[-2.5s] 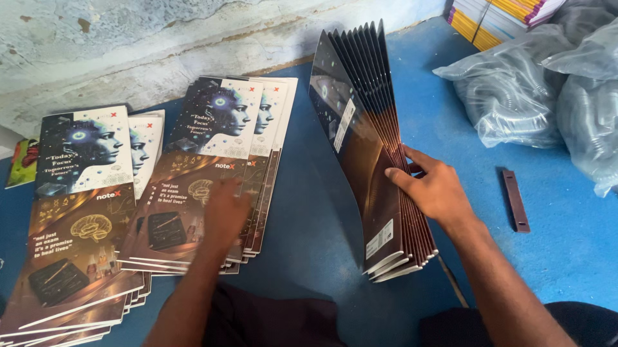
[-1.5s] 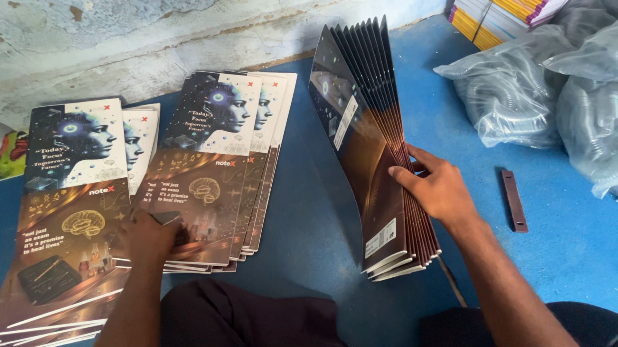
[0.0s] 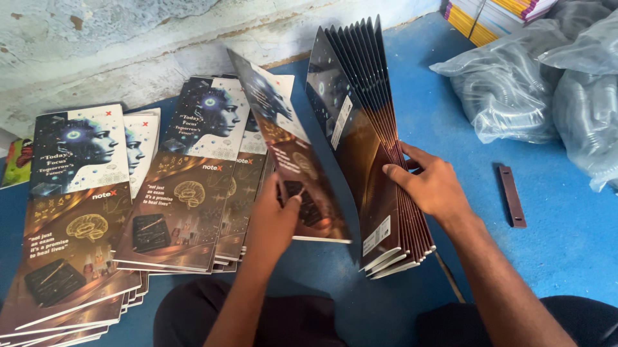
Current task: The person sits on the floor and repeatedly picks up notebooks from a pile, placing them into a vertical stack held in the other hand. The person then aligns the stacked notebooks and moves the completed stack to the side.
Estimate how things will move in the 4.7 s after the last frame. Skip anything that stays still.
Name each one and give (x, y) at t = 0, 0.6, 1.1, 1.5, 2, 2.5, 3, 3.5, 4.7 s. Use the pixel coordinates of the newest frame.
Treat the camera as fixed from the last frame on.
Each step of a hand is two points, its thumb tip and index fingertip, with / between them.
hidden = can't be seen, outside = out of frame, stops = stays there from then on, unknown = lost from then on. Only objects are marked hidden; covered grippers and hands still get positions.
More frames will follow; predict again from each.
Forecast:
brown and navy noteX notebook: (288, 149) (336, 138) (351, 147) (353, 150) (358, 153) (355, 154) stops
brown and navy noteX notebook: (187, 172) (187, 172) (187, 172) (187, 172) (187, 172) (187, 172) (187, 172) (193, 169) (243, 155)
left hand: (295, 197)/(289, 171) (370, 211)/(356, 178) (396, 203)/(377, 181) (400, 201)/(386, 180) (327, 182)/(320, 176) (210, 189)/(192, 180) (172, 227)/(153, 217) (182, 232)/(157, 219) (219, 205)/(210, 196)

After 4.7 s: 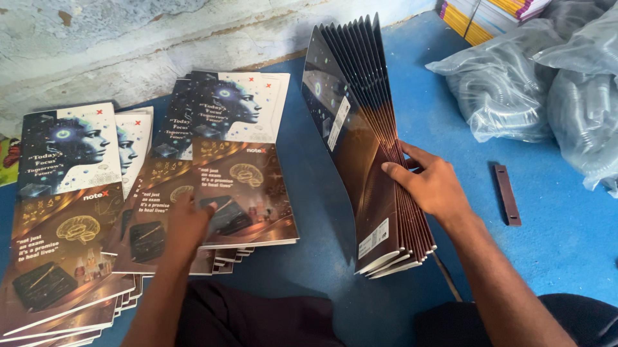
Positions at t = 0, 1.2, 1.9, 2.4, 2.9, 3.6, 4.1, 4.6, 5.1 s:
brown and navy noteX notebook: (239, 156) (324, 151) (348, 146) (350, 150) (353, 153) (347, 153) stops
brown and navy noteX notebook: (168, 177) (168, 177) (168, 177) (168, 177) (168, 177) (168, 177) (168, 177) (185, 170) (219, 153)
left hand: (215, 206)/(205, 197) (346, 205)/(332, 172) (392, 195)/(374, 176) (397, 196)/(384, 178) (331, 185)/(323, 176) (196, 201)/(182, 189) (184, 225)/(162, 221) (188, 229)/(145, 222) (197, 212)/(177, 202)

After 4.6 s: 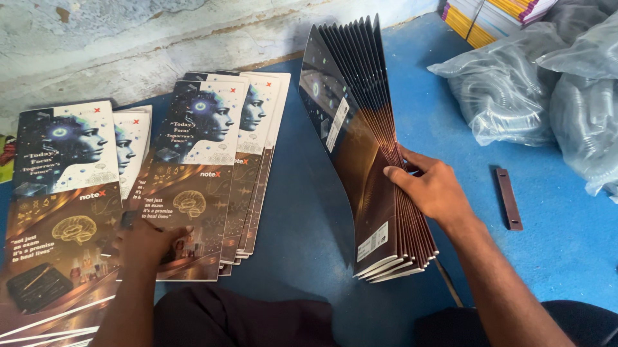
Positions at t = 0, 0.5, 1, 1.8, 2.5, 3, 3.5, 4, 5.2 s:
brown and navy noteX notebook: (188, 177) (220, 165) (252, 157) (317, 152) (348, 147) (352, 150) (351, 153) (352, 156) (346, 155)
left hand: (187, 231)/(143, 223) (196, 214)/(176, 204) (219, 196)/(216, 182) (327, 200)/(309, 162) (381, 207)/(361, 168) (393, 199)/(374, 174) (373, 198)/(372, 191) (271, 186)/(265, 175) (177, 237)/(142, 226)

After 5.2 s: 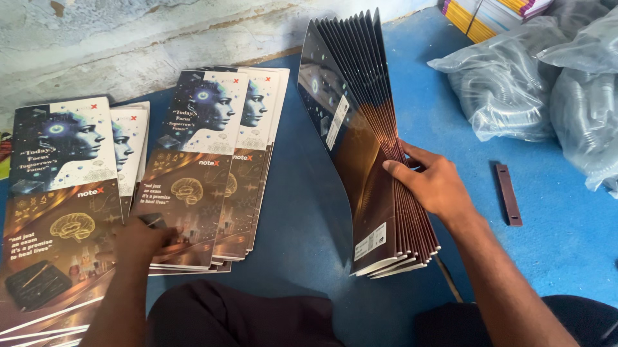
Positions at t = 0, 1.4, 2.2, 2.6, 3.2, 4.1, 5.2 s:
brown and navy noteX notebook: (187, 167) (269, 151) (337, 146) (355, 153) (353, 155) (348, 154) (346, 157)
left hand: (178, 234)/(141, 223) (253, 197)/(251, 174) (365, 211)/(354, 170) (391, 198)/(371, 175) (391, 196)/(380, 178) (199, 196)/(191, 185) (203, 218)/(189, 208)

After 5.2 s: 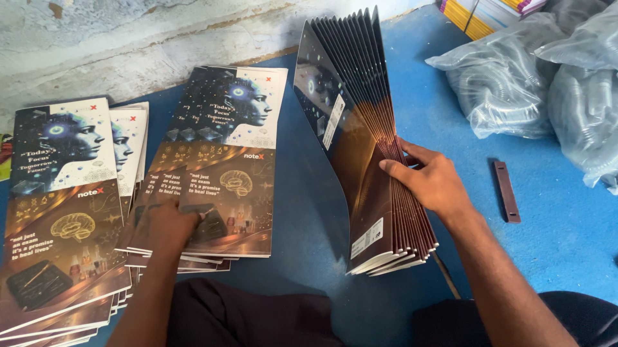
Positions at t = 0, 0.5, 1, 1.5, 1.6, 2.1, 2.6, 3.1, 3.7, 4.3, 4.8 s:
fanned upright stack of notebooks: (366, 145) (365, 145) (369, 143) (375, 143) (377, 143) (378, 142) (372, 143) (369, 143) (364, 142) stops
brown and navy noteX notebook: (345, 151) (344, 151) (348, 150) (357, 148) hidden hidden hidden hidden hidden hidden hidden
brown and navy noteX notebook: (230, 161) (252, 154) (302, 145) (337, 150) (340, 145) (351, 147) (350, 149) (350, 152) (343, 151) stops
brown and navy noteX notebook: (183, 160) (183, 160) (183, 160) (183, 160) (183, 160) (183, 160) (183, 160) (183, 160) (183, 160) (214, 158) (226, 162)
left hand: (201, 216)/(186, 206) (218, 200)/(217, 183) (299, 191)/(291, 164) (356, 210)/(338, 170) (365, 213)/(351, 171) (386, 204)/(372, 173) (392, 197)/(381, 176) (269, 203)/(278, 181) (179, 208)/(156, 193) (180, 221)/(145, 207) (184, 207)/(169, 195)

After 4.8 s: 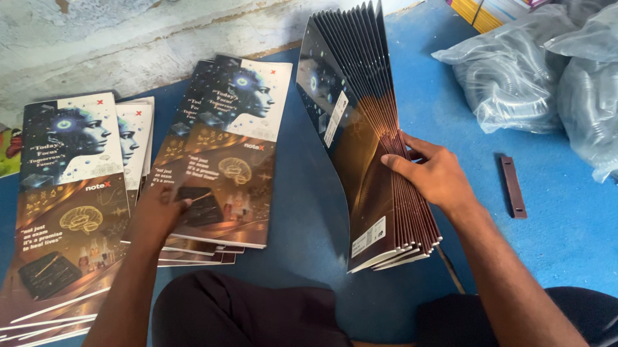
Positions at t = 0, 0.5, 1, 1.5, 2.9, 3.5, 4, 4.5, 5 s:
brown and navy noteX notebook: (348, 147) (349, 148) (353, 148) (362, 145) hidden hidden hidden hidden hidden
brown and navy noteX notebook: (232, 150) (266, 142) (312, 139) (337, 136) (350, 146) (349, 149) stops
brown and navy noteX notebook: (174, 154) (174, 154) (174, 154) (174, 154) (174, 154) (174, 154) (174, 154) (200, 153) (213, 152)
left hand: (190, 202)/(175, 190) (239, 195)/(223, 165) (308, 202)/(298, 167) (361, 214)/(353, 175) (392, 200)/(385, 182) (255, 197)/(261, 176) (182, 192)/(178, 186) (171, 221)/(141, 214) (173, 212)/(153, 205)

